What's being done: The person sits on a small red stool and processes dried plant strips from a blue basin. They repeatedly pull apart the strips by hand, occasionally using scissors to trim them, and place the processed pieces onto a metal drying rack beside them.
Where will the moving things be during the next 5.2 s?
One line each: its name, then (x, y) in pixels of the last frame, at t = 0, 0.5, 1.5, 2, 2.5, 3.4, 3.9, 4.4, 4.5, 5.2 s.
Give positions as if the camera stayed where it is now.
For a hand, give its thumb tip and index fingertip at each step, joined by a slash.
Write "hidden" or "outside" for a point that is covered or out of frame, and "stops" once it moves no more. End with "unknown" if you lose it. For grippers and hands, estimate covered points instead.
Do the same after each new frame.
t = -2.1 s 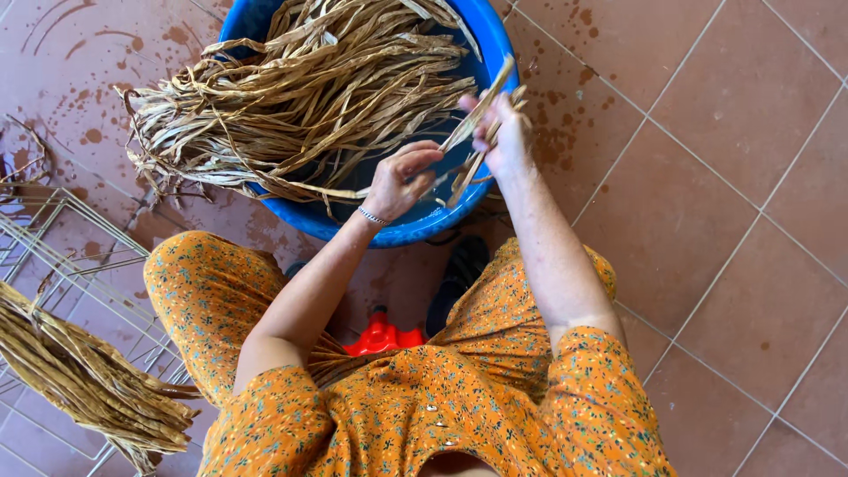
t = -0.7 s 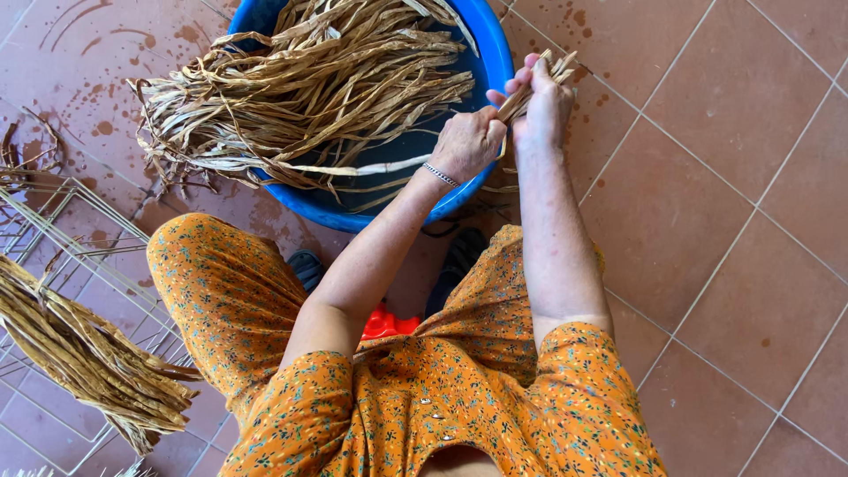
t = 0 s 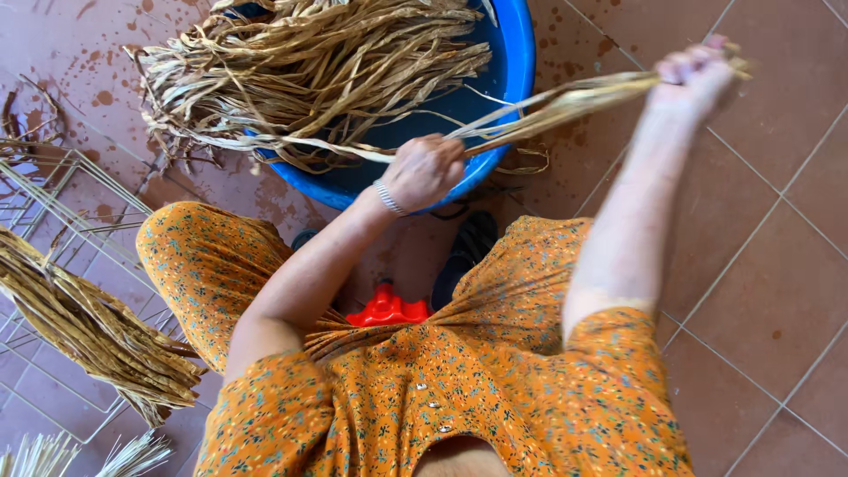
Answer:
small bunch of dried plant strips: (543, 117) (567, 127) (498, 164) (489, 172) (479, 149) (475, 134) (520, 99) (551, 106) (559, 107) (489, 140)
left hand: (458, 163)/(450, 165) (367, 168)/(363, 165) (440, 118)/(440, 90) (444, 179)/(452, 130) (432, 195)/(441, 177) (473, 73)/(479, 76) (496, 110)/(501, 116) (415, 170)/(411, 170) (403, 170)/(399, 169) (397, 111)/(400, 90)
right hand: (722, 33)/(725, 26) (839, 91)/(831, 95) (522, 70)/(504, 89) (481, 82)/(477, 101) (485, 62)/(479, 58) (487, 57)/(471, 57) (576, 27)/(558, 33) (754, 45)/(743, 41) (778, 50)/(759, 46) (530, 61)/(515, 78)

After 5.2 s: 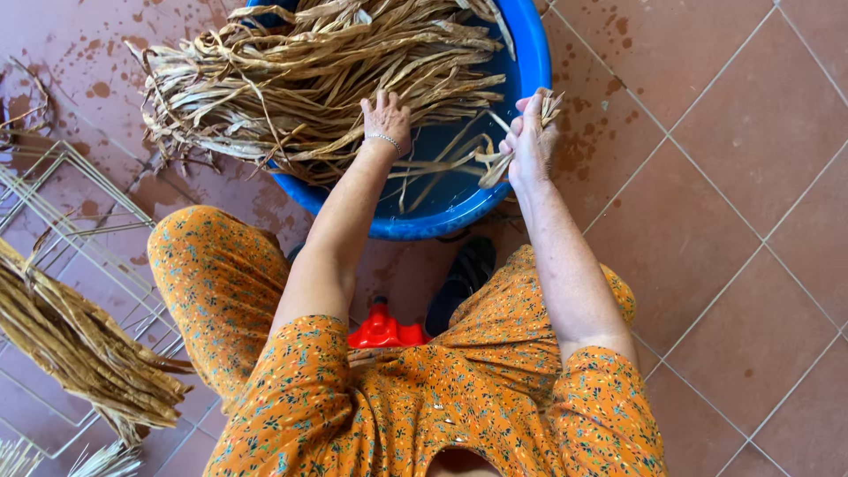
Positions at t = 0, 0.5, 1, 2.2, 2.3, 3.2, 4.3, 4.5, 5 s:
small bunch of dried plant strips: (493, 167) (462, 179) (486, 156) (537, 123) (552, 127) (575, 148) (517, 152) (509, 167) (457, 177)
left hand: (403, 128)/(407, 108) (426, 175)/(435, 166) (447, 169)/(435, 146) (534, 126)/(536, 124) (553, 133)/(552, 126) (388, 184)/(386, 180) (407, 85)/(411, 68) (405, 94)/(406, 83) (429, 124)/(435, 118)
right hand: (540, 95)/(523, 109) (504, 103)/(482, 102) (520, 83)/(508, 79) (587, 78)/(569, 78) (613, 72)/(594, 74) (795, 126)/(780, 131) (573, 89)/(576, 89) (558, 92)/(539, 97) (472, 106)/(450, 109)

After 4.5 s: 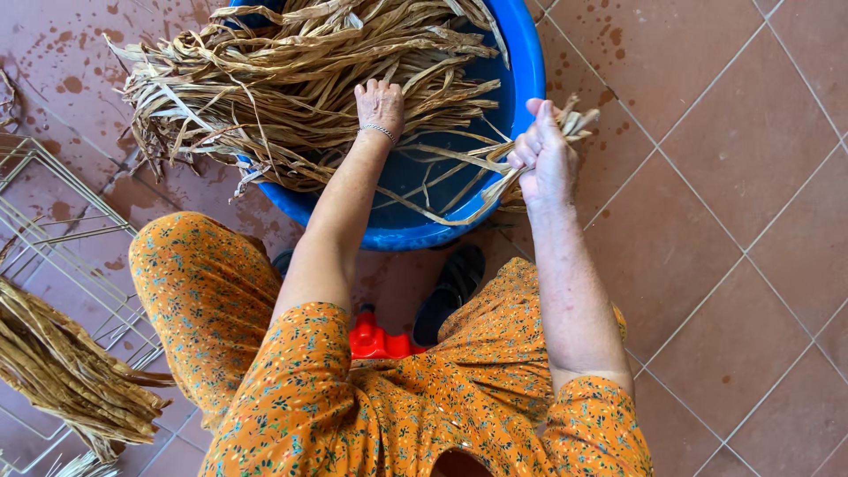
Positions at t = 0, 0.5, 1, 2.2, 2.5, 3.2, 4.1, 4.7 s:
small bunch of dried plant strips: (501, 178) (448, 184) (467, 175) (473, 164) (469, 168) (475, 177) (532, 159) (583, 176)
left hand: (397, 97)/(398, 85) (421, 131)/(427, 125) (432, 167)/(431, 143) (449, 121)/(456, 113) (461, 127)/(466, 125) (479, 125)/(482, 133) (507, 188)/(500, 184) (384, 207)/(384, 202)
right hand: (551, 105)/(532, 108) (465, 113)/(442, 115) (471, 112)/(470, 104) (465, 115)/(459, 110) (465, 121)/(450, 114) (494, 107)/(477, 107) (678, 80)/(659, 83) (767, 165)/(755, 158)

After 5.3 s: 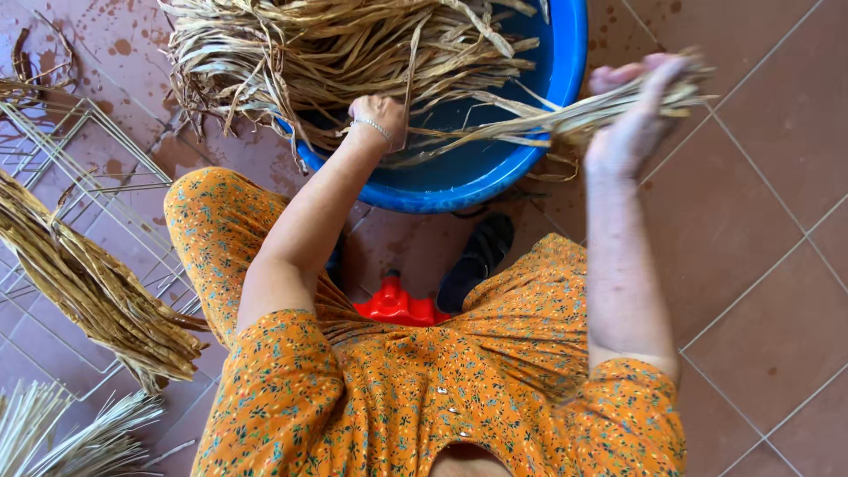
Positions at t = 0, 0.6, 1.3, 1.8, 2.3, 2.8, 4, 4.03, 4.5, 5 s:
small bunch of dried plant strips: (556, 123) (521, 163) (515, 137) (517, 141) (511, 135) (532, 116) (597, 126) (594, 128) (538, 138) (507, 170)
left hand: (401, 123)/(395, 120) (442, 101)/(449, 89) (429, 174)/(436, 171) (505, 92)/(505, 83) (500, 92)/(512, 81) (498, 126)/(502, 139) (378, 146)/(378, 147) (377, 146)/(379, 144) (434, 113)/(445, 97) (455, 112)/(457, 104)
right hand: (681, 67)/(653, 69) (492, 95)/(480, 102) (545, 65)/(556, 50) (508, 76)/(514, 70) (521, 66)/(513, 70) (604, 40)/(587, 53) outside outside/(823, 82) (618, 57)/(597, 65) (500, 93)/(483, 105)

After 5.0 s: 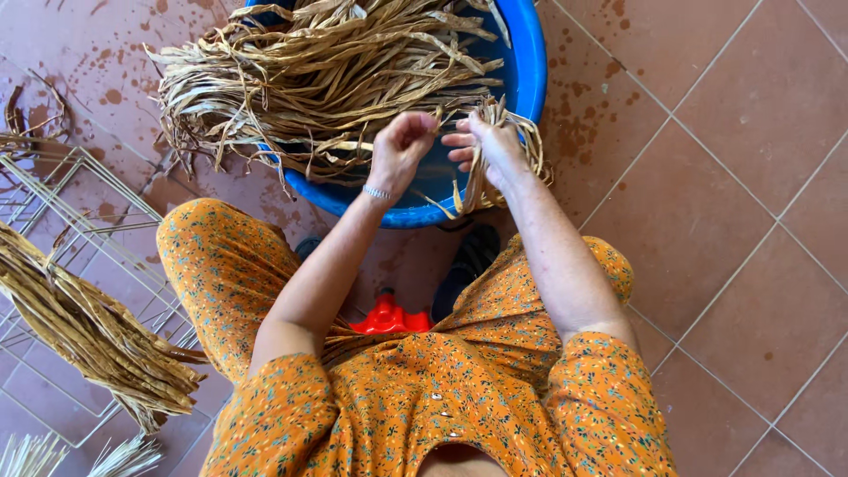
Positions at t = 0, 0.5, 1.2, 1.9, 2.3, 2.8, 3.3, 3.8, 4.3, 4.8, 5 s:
small bunch of dried plant strips: (488, 183) (488, 155) (495, 147) (557, 131) (575, 133) (544, 142) (517, 169) (477, 187) (470, 150) (468, 158) (466, 157)
left hand: (433, 133)/(434, 125) (423, 195)/(431, 168) (487, 112)/(488, 115) (466, 178)/(464, 180) (382, 175)/(381, 176) (384, 148)/(383, 135) (409, 124)/(406, 109) (410, 136)/(407, 129) (392, 177)/(379, 148) (452, 109)/(454, 97) (456, 108)/(455, 105)
right hand: (474, 112)/(460, 124) (494, 90)/(491, 80) (503, 77)/(489, 80) (711, 50)/(695, 48) (810, 82)/(800, 80) (622, 71)/(602, 72) (518, 99)/(524, 92) (454, 120)/(438, 130) (479, 75)/(475, 66) (459, 94)/(455, 82) (459, 96)/(451, 83)

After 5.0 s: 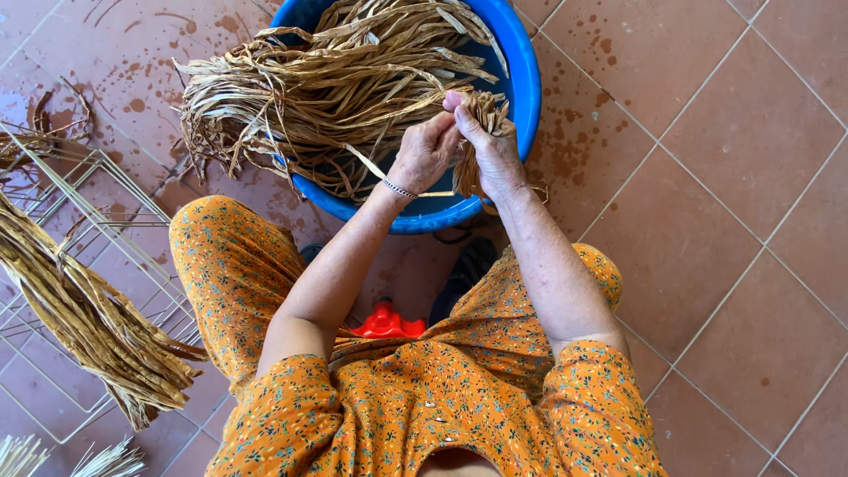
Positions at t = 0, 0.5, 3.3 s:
small bunch of dried plant strips: (468, 170) (511, 141) (466, 163)
left hand: (459, 124)/(458, 122) (497, 147)/(491, 152) (375, 189)/(375, 186)
right hand: (462, 111)/(455, 100) (546, 81)/(529, 87) (525, 112)/(513, 119)

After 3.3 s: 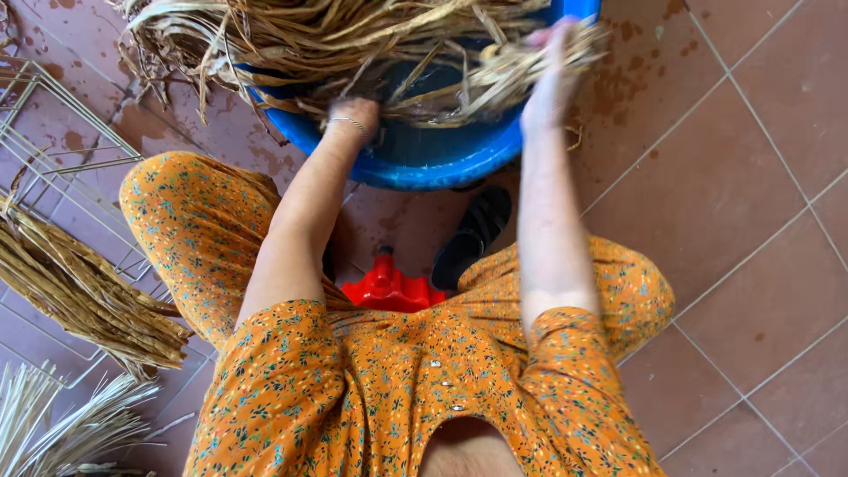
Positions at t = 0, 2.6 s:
small bunch of dried plant strips: (484, 87) outside
right hand: (566, 25)/(549, 34) outside

